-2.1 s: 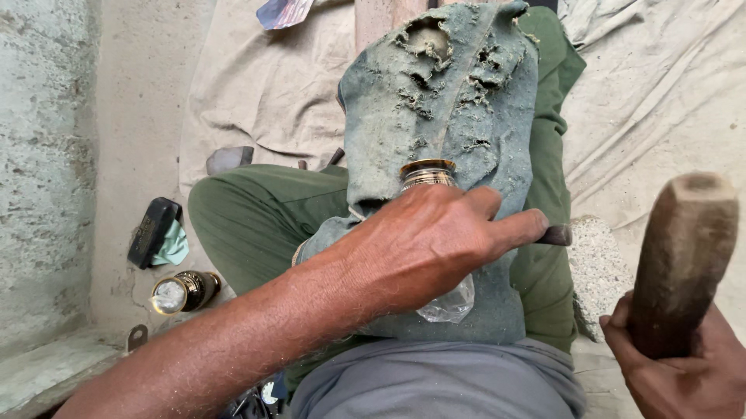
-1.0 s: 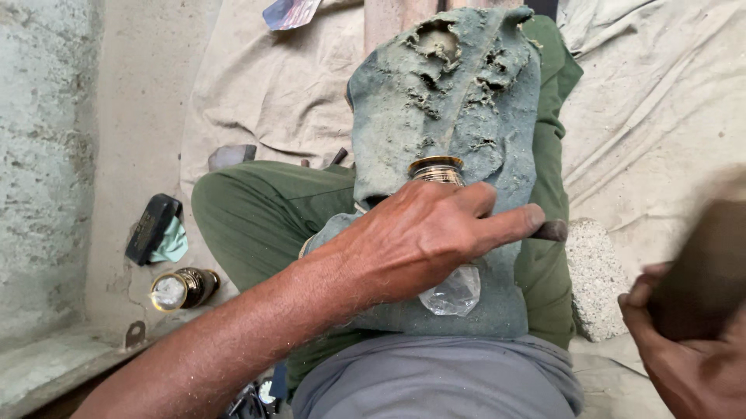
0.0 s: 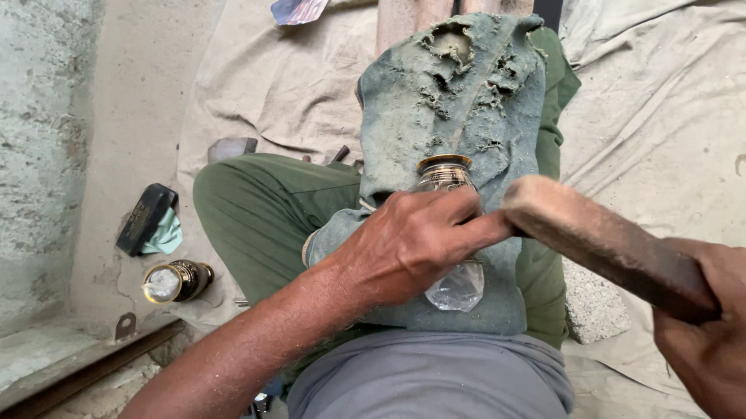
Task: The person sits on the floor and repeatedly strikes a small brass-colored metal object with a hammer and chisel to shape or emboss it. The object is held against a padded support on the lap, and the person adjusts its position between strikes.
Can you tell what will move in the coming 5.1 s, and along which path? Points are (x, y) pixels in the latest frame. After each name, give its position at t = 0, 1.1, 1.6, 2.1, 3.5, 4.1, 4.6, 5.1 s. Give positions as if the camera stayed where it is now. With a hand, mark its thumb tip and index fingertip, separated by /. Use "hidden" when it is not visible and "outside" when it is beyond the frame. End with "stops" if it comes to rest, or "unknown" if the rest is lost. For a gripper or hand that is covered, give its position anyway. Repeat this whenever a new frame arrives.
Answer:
wooden mallet stick: (606, 247) (615, 233) outside outside (480, 217) (471, 193) (554, 179) (617, 190)
metal chisel: (511, 228) (494, 219) (496, 218) (478, 219) hidden (385, 223) (434, 231) (490, 218)
left hand: (472, 229)/(523, 206) (474, 234)/(508, 198) (476, 233)/(492, 199) (462, 238)/(474, 199) (447, 238)/(441, 223) (425, 231)/(413, 198) (438, 256)/(435, 220) (492, 239)/(507, 209)
right hand: (643, 281)/(652, 253) (694, 276)/(687, 234) (692, 263)/(713, 228) (678, 252)/(706, 206) (612, 252)/(573, 182) (585, 232)/(572, 176) (527, 262)/(520, 226) (542, 261)/(564, 235)

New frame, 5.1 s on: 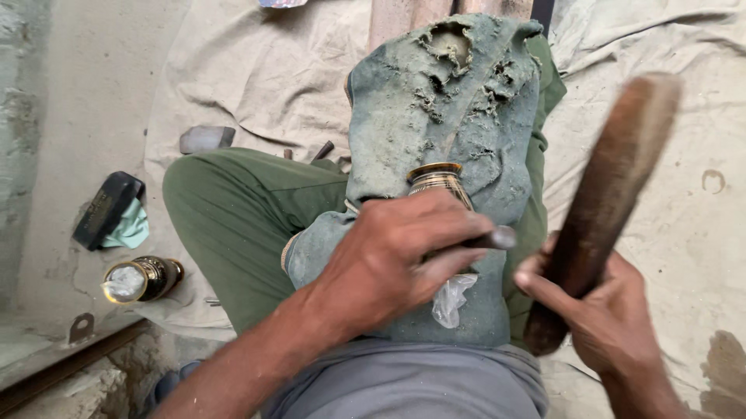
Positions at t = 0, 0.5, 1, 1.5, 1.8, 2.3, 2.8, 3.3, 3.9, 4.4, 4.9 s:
wooden mallet stick: (598, 209) (627, 290) (655, 347) (661, 342) (595, 296) (643, 331) (588, 276) (600, 288) (619, 293) (683, 326) (701, 295)
metal chisel: (478, 240) (556, 244) (551, 245) (549, 241) (545, 244) (550, 245) (549, 242) (544, 252) (545, 250) (541, 249) (536, 248)
left hand: (478, 260)/(496, 232) (506, 231)/(559, 224) (487, 241)/(553, 230) (494, 240)/(547, 228) (501, 244)/(545, 237) (525, 262)/(564, 233) (495, 238)/(552, 227) (485, 237)/(539, 234) (495, 239)/(541, 233) (479, 240)/(534, 233) (491, 254)/(545, 234)
right hand: (523, 276)/(545, 251) (554, 337)/(578, 317) (579, 354)/(600, 363) (579, 354)/(601, 356) (570, 360)/(596, 350) (594, 340)/(625, 307) (584, 329)/(608, 306) (599, 326)/(623, 306) (590, 332)/(609, 312) (618, 322)/(642, 296) (667, 297)/(643, 280)

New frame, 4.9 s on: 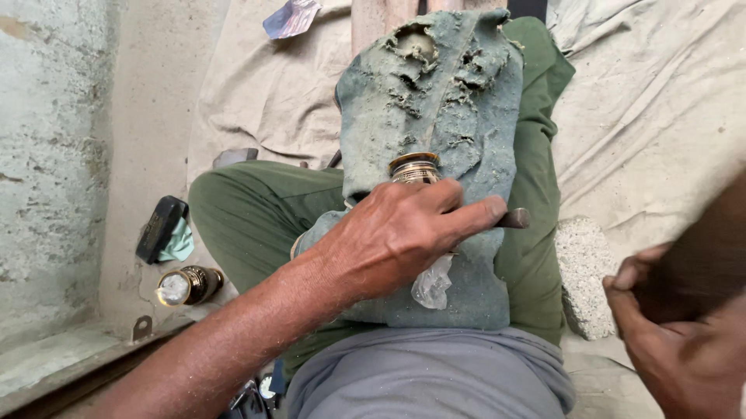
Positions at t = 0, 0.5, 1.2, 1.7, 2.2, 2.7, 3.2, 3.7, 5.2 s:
wooden mallet stick: (702, 256) (699, 206) (571, 201) (526, 216) (540, 206) (690, 149) (522, 196) (458, 212) (424, 197)
metal chisel: (501, 219) (491, 218) (474, 215) (461, 217) (448, 218) (433, 222) (421, 223) hidden hidden
left hand: (461, 229)/(506, 204) (453, 234)/(487, 203) (451, 230)/(470, 205) (446, 236)/(457, 196) (437, 235)/(439, 205) (431, 238)/(423, 213) (427, 232)/(418, 203) (418, 236)/(409, 220) (412, 234)/(401, 215)
right hand: (665, 262)/(639, 247) (615, 278)/(637, 252) (614, 267)/(629, 226) (611, 262)/(616, 221) (617, 260)/(607, 208) (587, 258)/(606, 215) (595, 244)/(584, 194) (588, 257)/(574, 198) (518, 244)/(508, 181)

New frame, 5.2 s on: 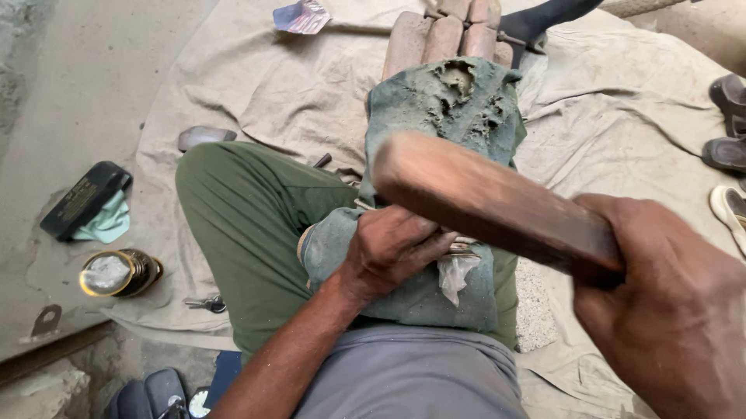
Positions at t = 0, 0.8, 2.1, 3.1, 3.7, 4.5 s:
wooden mallet stick: (495, 207) (535, 224) (568, 213) (508, 219) (593, 211) (660, 246)
metal chisel: hidden hidden (418, 250) (409, 245) (461, 178) (508, 183)
engraved brass vase: (457, 233) (457, 233) (457, 233) (443, 222) (452, 175) (441, 201)
left hand: (448, 241)/(444, 222) (442, 230)/(428, 210) (429, 270)/(423, 250) (426, 249)/(425, 217) (461, 202)/(462, 168) (495, 210)/(521, 167)
right hand: (578, 252)/(581, 203) (644, 248)/(630, 210) (508, 278)/(518, 246) (475, 279)/(482, 252) (544, 271)/(561, 243) (573, 272)/(591, 271)

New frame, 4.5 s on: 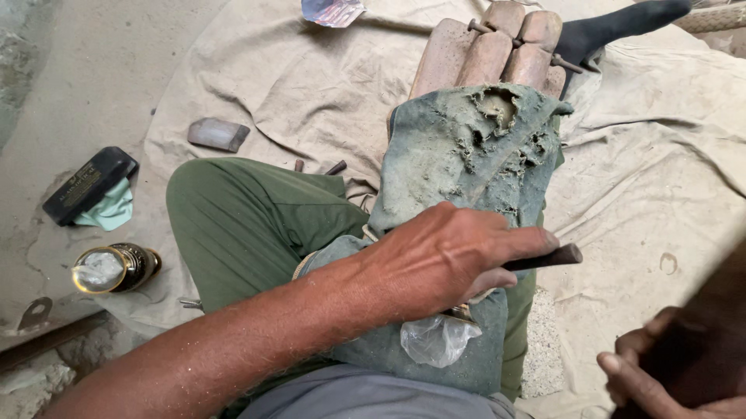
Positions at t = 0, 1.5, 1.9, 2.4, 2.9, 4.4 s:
wooden mallet stick: (705, 338) (741, 298) outside (680, 275) (649, 258) (588, 296)
metal chisel: (534, 260) (510, 259) (486, 273) (491, 253) (456, 266) hidden
left hand: (514, 287)/(554, 243) (494, 285)/(520, 244) (480, 294)/(487, 258) (480, 281)/(499, 237) (461, 291)/(462, 258) (445, 298)/(438, 280)
right hand: (593, 343)/(615, 348) (647, 361)/(678, 337) (668, 361)/(698, 332) (670, 352)/(697, 316) (672, 337)/(689, 294) (658, 314)/(655, 252)

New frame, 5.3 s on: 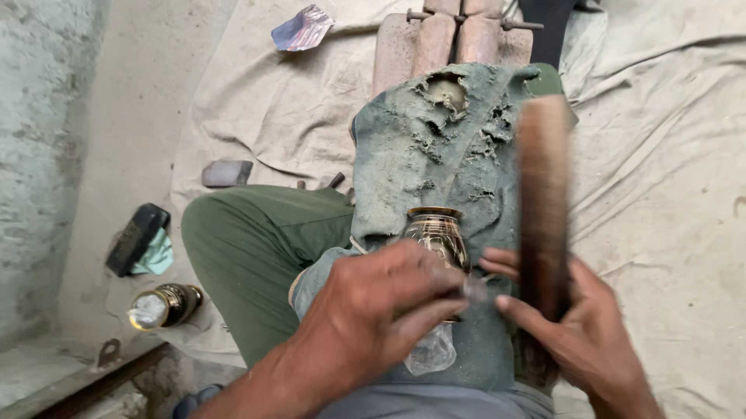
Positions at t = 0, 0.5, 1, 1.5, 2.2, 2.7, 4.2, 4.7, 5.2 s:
wooden mallet stick: (543, 227) (640, 296) (619, 306) (621, 318) (596, 293) (615, 296) (639, 292) outside outside
metal chisel: (464, 287) (538, 262) (544, 272) (523, 295) (521, 272) (497, 267) (463, 272) (475, 249) (452, 260)
left hand: (456, 320)/(463, 291) (486, 279)/(532, 251) (479, 273)/(536, 257) (490, 298)/(523, 279) (477, 285)/(512, 264) (479, 288)/(492, 264) (455, 294)/(464, 258) (457, 277)/(477, 233) (446, 289)/(448, 255)
right hand: (511, 307)/(519, 267) (564, 355)/(586, 327) (580, 349)/(605, 351) (600, 359)/(633, 346) (591, 356)/(612, 338) (639, 364)/(669, 347) (671, 355)/(709, 321) (697, 343)/(729, 321) (713, 323)/(740, 312)

